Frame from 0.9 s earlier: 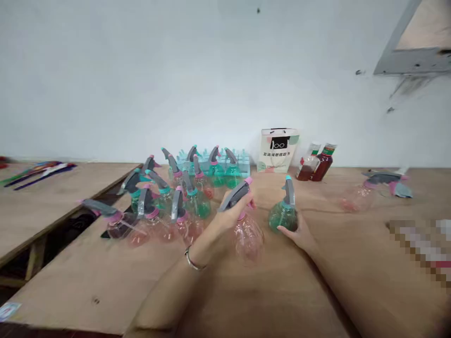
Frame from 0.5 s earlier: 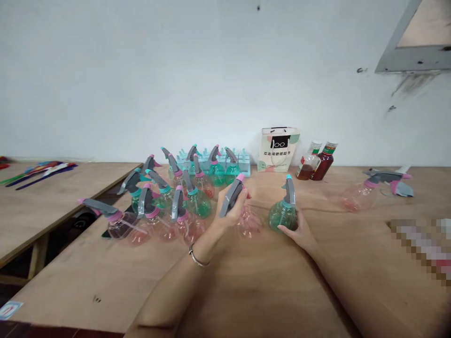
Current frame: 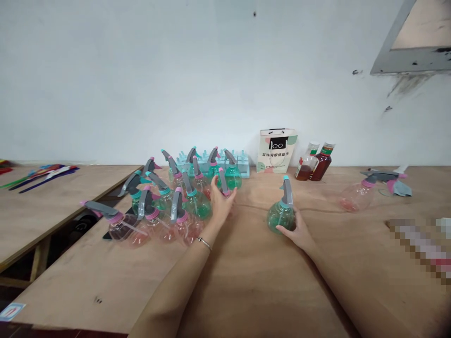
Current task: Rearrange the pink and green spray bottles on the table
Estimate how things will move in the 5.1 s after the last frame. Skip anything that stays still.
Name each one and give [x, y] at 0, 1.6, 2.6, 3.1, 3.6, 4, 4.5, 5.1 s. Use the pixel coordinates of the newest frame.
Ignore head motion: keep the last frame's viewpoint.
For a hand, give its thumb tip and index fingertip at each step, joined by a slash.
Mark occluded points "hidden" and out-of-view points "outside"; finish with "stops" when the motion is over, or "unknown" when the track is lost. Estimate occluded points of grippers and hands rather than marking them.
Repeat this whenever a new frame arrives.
green spray bottle with grey trigger head: [281, 213] [256, 234] [242, 240] [244, 237] [243, 235] [235, 228] [222, 207] [218, 199]
pink spray bottle with grey trigger head: [357, 194] hidden [282, 221] [282, 220] [282, 220] [283, 220] [283, 222] [273, 240]
left hand: [235, 187]/[216, 174] [270, 214]/[268, 201] [258, 203]/[258, 209] [246, 190]/[247, 201] [255, 196]/[254, 199] [248, 194]/[248, 197] [229, 184]/[219, 177] [277, 240]/[267, 195]

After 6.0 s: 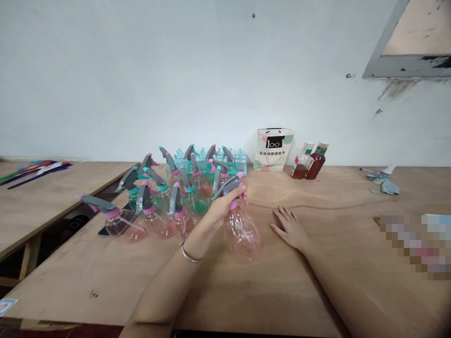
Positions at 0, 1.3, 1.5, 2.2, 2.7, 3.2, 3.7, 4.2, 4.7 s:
pink spray bottle with grey trigger head: [242, 228] [236, 225] [243, 221] [251, 212] [260, 213] [271, 219] [266, 219] [270, 224] [274, 229]
left hand: [248, 186]/[245, 198] [249, 190]/[248, 197] [242, 186]/[242, 197] [258, 204]/[243, 189] [267, 223]/[254, 205] [278, 236]/[263, 208] [278, 235]/[257, 212] [281, 257]/[258, 213] [227, 203]/[208, 190]
right hand: [271, 225]/[271, 212] [271, 224]/[273, 212] [271, 224]/[273, 212] [271, 223]/[272, 210] [258, 209]/[263, 190] [268, 209]/[256, 188] [257, 207]/[249, 204] [269, 194]/[260, 198] [268, 197]/[261, 206]

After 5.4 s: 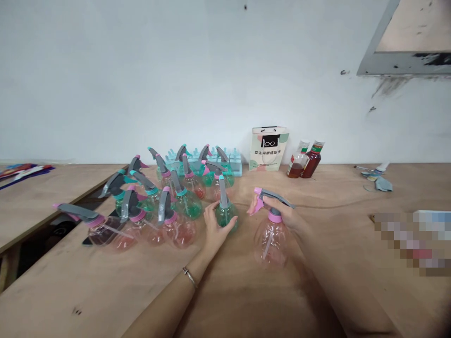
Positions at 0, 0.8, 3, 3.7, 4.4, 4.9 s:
pink spray bottle with grey trigger head: [219, 184] [219, 184] [219, 184] [219, 184] [219, 186] [226, 199]
green spray bottle with grey trigger head: [225, 212] [229, 213] [233, 215] [254, 227] [268, 258] [274, 258]
pink spray bottle with grey trigger head: [271, 236] [260, 235] hidden [322, 178] stops
left hand: [234, 215]/[220, 203] [238, 220]/[225, 203] [241, 223]/[229, 203] [263, 244]/[246, 216] [227, 191]/[206, 181] [236, 201]/[220, 190]
right hand: [261, 195]/[259, 210] [263, 193]/[260, 200] unknown

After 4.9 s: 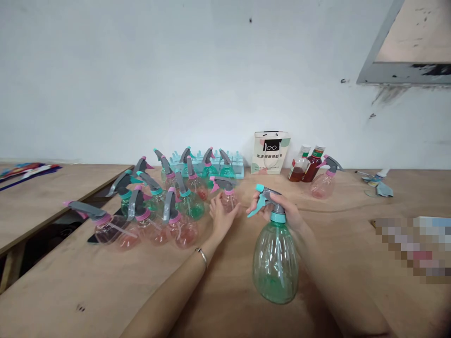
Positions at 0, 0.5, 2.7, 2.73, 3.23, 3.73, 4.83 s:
pink spray bottle with grey trigger head: [228, 201] [232, 212] [234, 212] [234, 212] [236, 213] [239, 215] [265, 244]
green spray bottle with grey trigger head: [276, 255] [276, 252] [339, 204] [338, 204] [335, 200] [338, 197] [338, 197]
left hand: [238, 204]/[222, 192] [242, 220]/[225, 202] [243, 222]/[227, 203] [243, 222]/[227, 203] [244, 223]/[229, 203] [248, 227]/[233, 204] [231, 178]/[221, 172]
right hand: [268, 194]/[257, 201] [263, 197]/[257, 205] [344, 178]/[349, 179] [344, 178]/[349, 179] [339, 185]/[351, 188] [318, 181]/[329, 166] [253, 196]/[249, 205]

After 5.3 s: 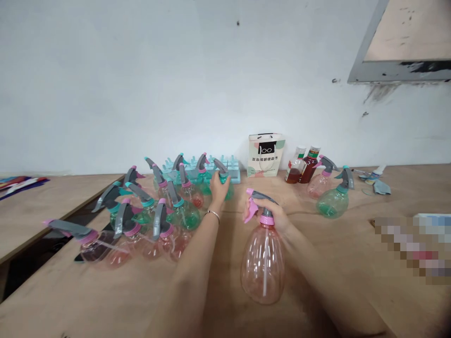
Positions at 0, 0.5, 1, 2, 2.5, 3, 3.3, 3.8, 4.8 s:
pink spray bottle with grey trigger head: [264, 257] [262, 250] [260, 245] [313, 231] [362, 227] [357, 222] stops
green spray bottle with grey trigger head: [223, 184] [227, 218] [228, 222] [228, 222] [228, 222] [242, 228] [251, 246] [251, 241] [255, 243]
pink spray bottle with grey trigger head: [173, 240] [173, 240] [173, 240] [173, 240] [173, 240] [173, 240] [173, 240] [173, 240] [223, 223]
left hand: [229, 178]/[223, 172] [236, 220]/[225, 207] [237, 229]/[224, 210] [237, 230]/[224, 209] [238, 230]/[224, 209] [251, 245]/[237, 215] [264, 268]/[252, 225] unknown
right hand: [253, 200]/[250, 210] [255, 194]/[254, 202] [255, 193]/[254, 200] [314, 194]/[313, 189] [368, 202]/[370, 199] unknown

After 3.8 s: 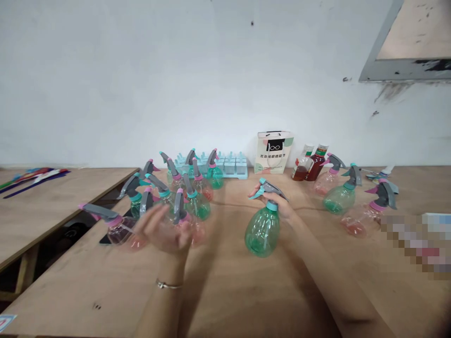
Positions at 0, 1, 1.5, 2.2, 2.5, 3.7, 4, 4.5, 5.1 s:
green spray bottle with grey trigger head: [264, 227] [269, 229] [269, 230] [271, 231] [268, 231] [301, 184] [304, 178] stops
pink spray bottle with grey trigger head: [189, 227] [233, 214] [235, 215] [235, 215] [235, 215] [236, 216] [238, 217] [241, 214] [264, 218]
right hand: [262, 193]/[256, 189] [267, 189]/[258, 188] [264, 188]/[258, 191] [267, 188]/[263, 193] [268, 186]/[263, 192] [292, 186]/[311, 180] [297, 182]/[318, 177] [262, 201]/[267, 182] [257, 190]/[254, 185]

